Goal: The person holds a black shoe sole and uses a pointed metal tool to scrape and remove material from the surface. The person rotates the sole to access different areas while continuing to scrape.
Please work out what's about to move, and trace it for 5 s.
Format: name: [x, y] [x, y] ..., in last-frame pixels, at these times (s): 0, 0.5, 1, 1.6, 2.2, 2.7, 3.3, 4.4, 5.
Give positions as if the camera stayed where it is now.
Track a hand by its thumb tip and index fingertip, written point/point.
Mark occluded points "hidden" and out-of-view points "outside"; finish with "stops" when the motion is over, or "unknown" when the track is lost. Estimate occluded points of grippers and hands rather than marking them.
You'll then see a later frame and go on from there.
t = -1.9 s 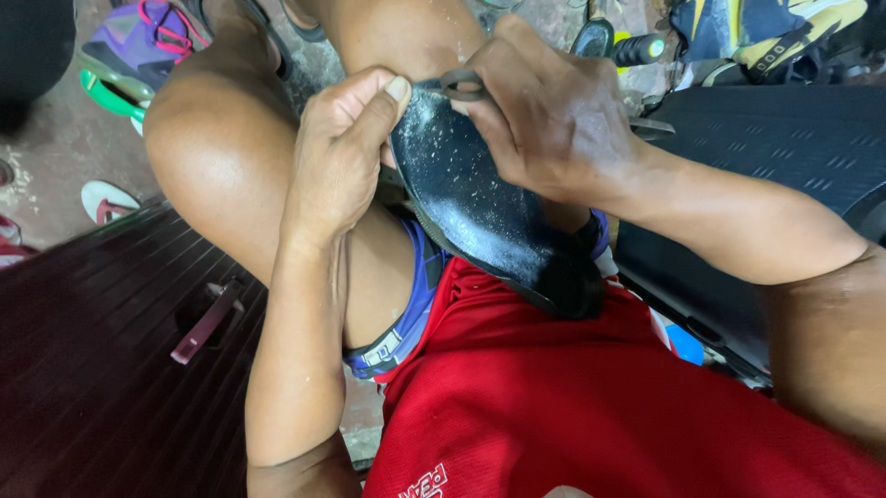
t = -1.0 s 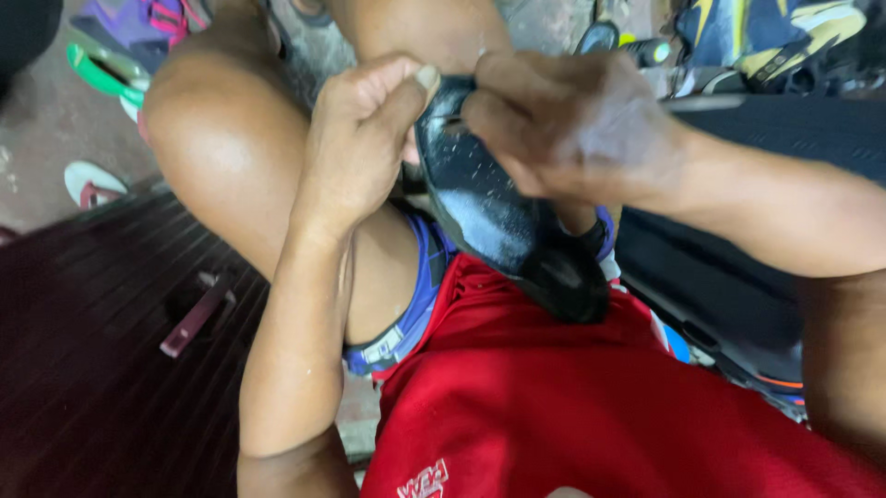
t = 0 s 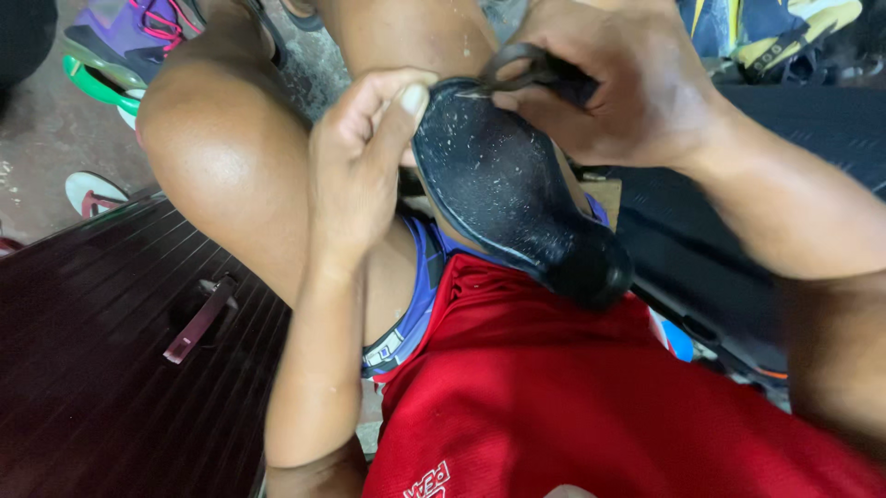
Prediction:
black shoe sole: [509, 191] [477, 177] [467, 187] [471, 186] [473, 190] [478, 192] [460, 189] stops
pointed metal scissors: [543, 72] [556, 46] [531, 65] [508, 47] [497, 64] [488, 81] [492, 55] [479, 52] [479, 62]
left hand: [418, 96]/[428, 91] [369, 106]/[383, 88] [383, 46]/[380, 100] [395, 44]/[402, 97] [406, 48]/[412, 103] [406, 44]/[425, 100] [389, 34]/[389, 103] [384, 39]/[381, 106] [383, 44]/[394, 101]
right hand: [507, 106]/[519, 89] [531, 79]/[545, 55] [511, 89]/[524, 73] [495, 67]/[514, 55] [496, 76]/[506, 66] [486, 93]/[506, 73] [488, 75]/[501, 50] [469, 69]/[489, 55] [473, 90]/[491, 72]

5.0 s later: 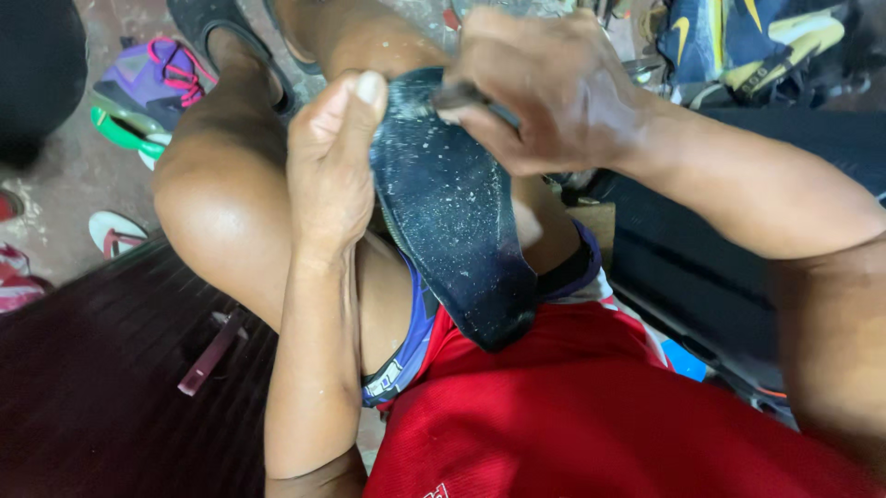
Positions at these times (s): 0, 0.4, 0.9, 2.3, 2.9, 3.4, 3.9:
black shoe sole: [451, 210] [450, 215] [455, 214] [459, 223] [467, 220] [466, 219] [464, 199]
pointed metal scissors: [464, 95] [450, 99] [445, 99] [451, 120] [453, 110] [442, 148] [445, 106]
left hand: [374, 83]/[386, 132] [374, 87]/[395, 121] [384, 77]/[381, 135] [406, 85]/[395, 144] [406, 85]/[396, 140] [404, 74]/[396, 128] [387, 56]/[384, 109]
right hand: [459, 121]/[475, 105] [452, 118]/[469, 94] [456, 118]/[478, 101] [463, 125]/[474, 107] [462, 122]/[480, 104] [464, 131]/[494, 132] [471, 114]/[478, 110]

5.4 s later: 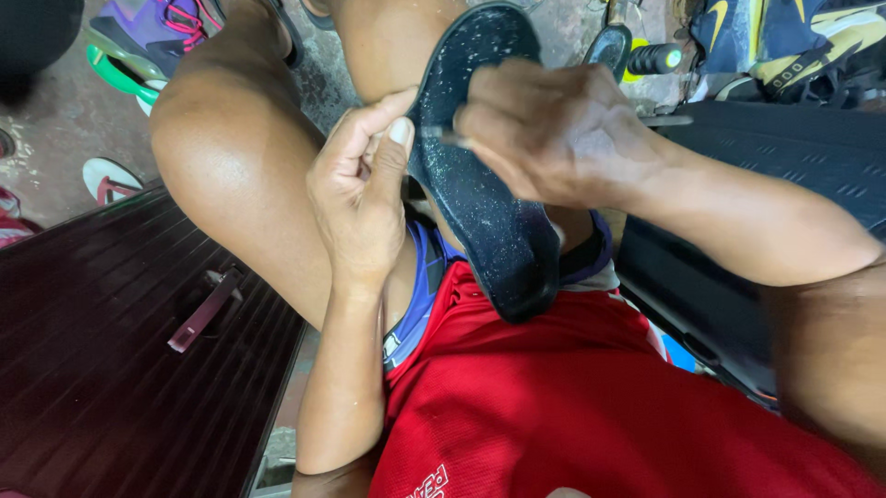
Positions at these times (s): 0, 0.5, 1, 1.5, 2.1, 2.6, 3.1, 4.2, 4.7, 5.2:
black shoe sole: [473, 173] [475, 175] [456, 134] [461, 53] [393, 29] outside [280, 93] [485, 222] [490, 187] [493, 194]
pointed metal scissors: [451, 134] [460, 137] [584, 73] [595, 24] outside [616, 8] outside outside [569, 21] [533, 34]
left hand: [406, 126]/[410, 98] [407, 113]/[410, 82] [364, 100]/[357, 59] [385, 71]/outside [405, 51]/[381, 7] [372, 57]/[351, 18] [477, 165]/[445, 95] [428, 128]/[501, 58] [441, 102]/[436, 80] [441, 87]/[435, 82]
right hand: [466, 138]/[487, 126] [476, 142]/[487, 133] [544, 101]/[559, 84] [523, 92]/[551, 10] [490, 31]/outside [538, 53]/outside outside [525, 13]/outside [530, 59]/outside [520, 70]/outside

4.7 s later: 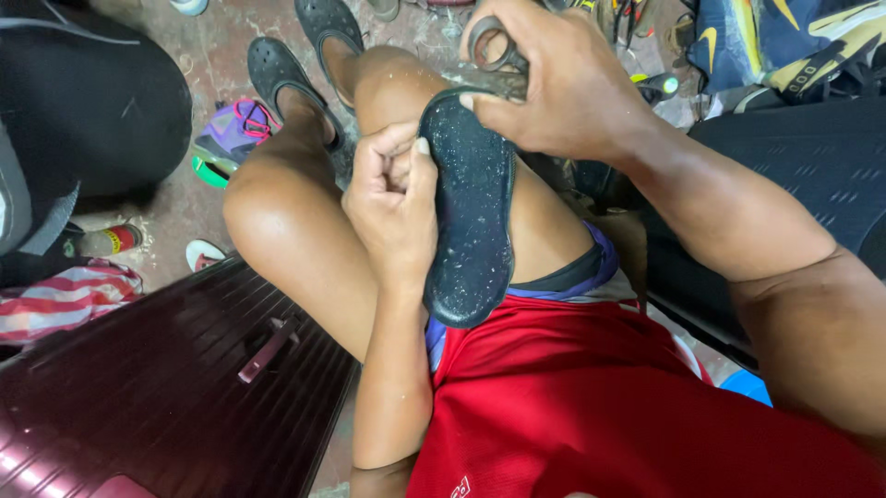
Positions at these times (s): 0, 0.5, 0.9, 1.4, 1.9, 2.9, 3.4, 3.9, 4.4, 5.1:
black shoe sole: [468, 208] [469, 212] [469, 213] [470, 208] [465, 220] [463, 201] [442, 187] [415, 168] stops
pointed metal scissors: [498, 66] [476, 81] [476, 85] [485, 81] [460, 95] hidden hidden hidden [482, 137] [481, 123]
left hand: [419, 145]/[413, 129] [412, 133]/[407, 131] [401, 136]/[402, 141] [404, 139]/[393, 145] [405, 148]/[396, 137] [415, 186]/[405, 213] [505, 226]/[485, 216] [396, 161]/[356, 131] [380, 147]/[336, 90] [377, 134]/[336, 80]
right hand: [476, 100]/[478, 47] [473, 110]/[471, 53] [467, 114]/[468, 43] [477, 107]/[478, 64] [440, 138]/[455, 69] [478, 92]/[516, 70] unknown

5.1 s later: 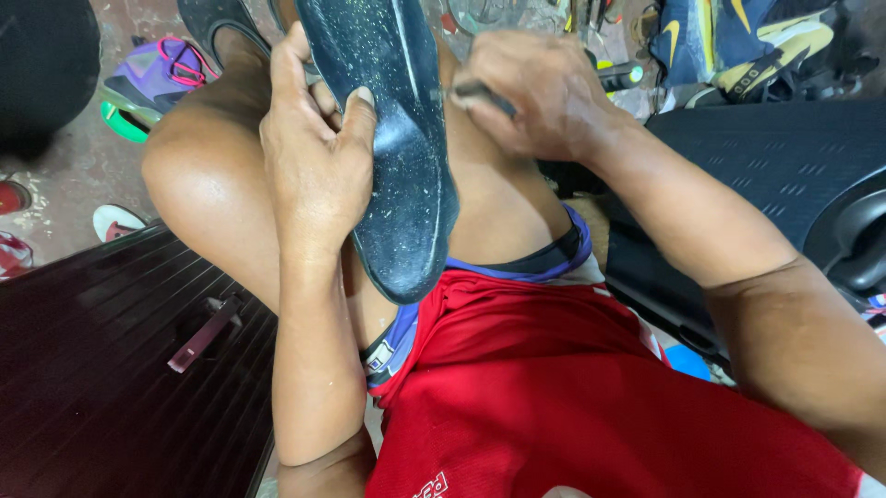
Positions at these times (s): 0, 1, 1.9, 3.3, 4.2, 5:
black shoe sole: [397, 136] [401, 134] [398, 122] [409, 118] [392, 85] [267, 81]
pointed metal scissors: [478, 94] [478, 79] [474, 126] [487, 36] [484, 137] [548, 33]
left hand: [360, 94]/[316, 21] [360, 92]/[311, 19] [343, 77]/outside [364, 93]/[302, 14] [329, 37]/outside [135, 51]/outside
right hand: [469, 106]/[475, 92] [472, 96]/[477, 87] [465, 132]/[469, 114] [481, 51]/[481, 45] [474, 147]/[478, 134] [511, 83]/[529, 17]

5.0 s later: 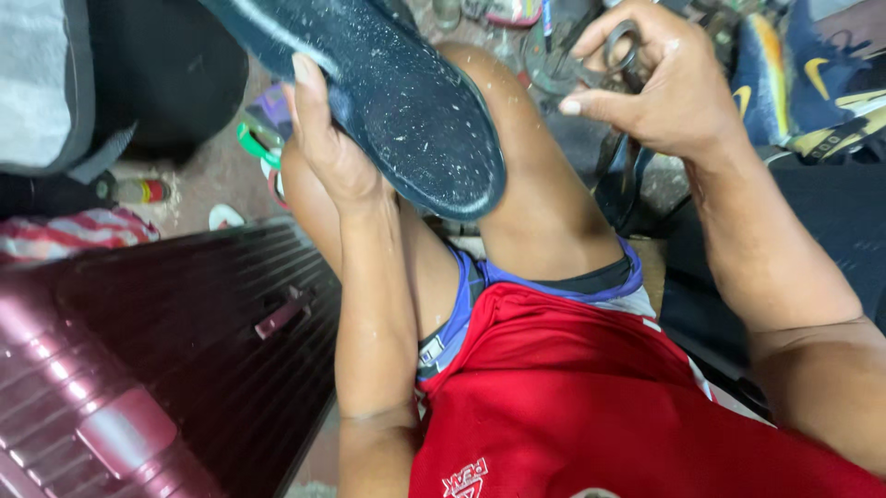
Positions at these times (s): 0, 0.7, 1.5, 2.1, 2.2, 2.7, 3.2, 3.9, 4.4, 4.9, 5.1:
black shoe sole: [381, 90] outside [421, 8] [373, 61] [373, 76] [413, 99] [418, 115] [506, 200] [526, 224] [516, 228] [512, 228]
pointed metal scissors: [606, 72] [580, 5] [532, 32] [509, 102] [506, 112] [505, 108] [497, 113] [561, 41] [556, 62] [562, 76] [554, 78]
left hand: [302, 60]/[323, 18] [436, 30]/outside [405, 75]/[406, 63] [313, 31]/[326, 14] [273, 23]/[322, 6] [305, 17]/outside [255, 21]/outside [433, 61]/[486, 51] [489, 79]/[533, 108] [489, 74]/[535, 102] [488, 74]/[535, 98]
right hand: [570, 110]/[591, 58] [523, 19]/outside [477, 24]/outside [465, 111]/[488, 79] [466, 120]/[486, 88] [480, 132]/[480, 103] [481, 143]/[475, 117] [562, 62]/[589, 42] [550, 68]/[564, 45] [553, 80]/[569, 58] [557, 81]/[571, 62]

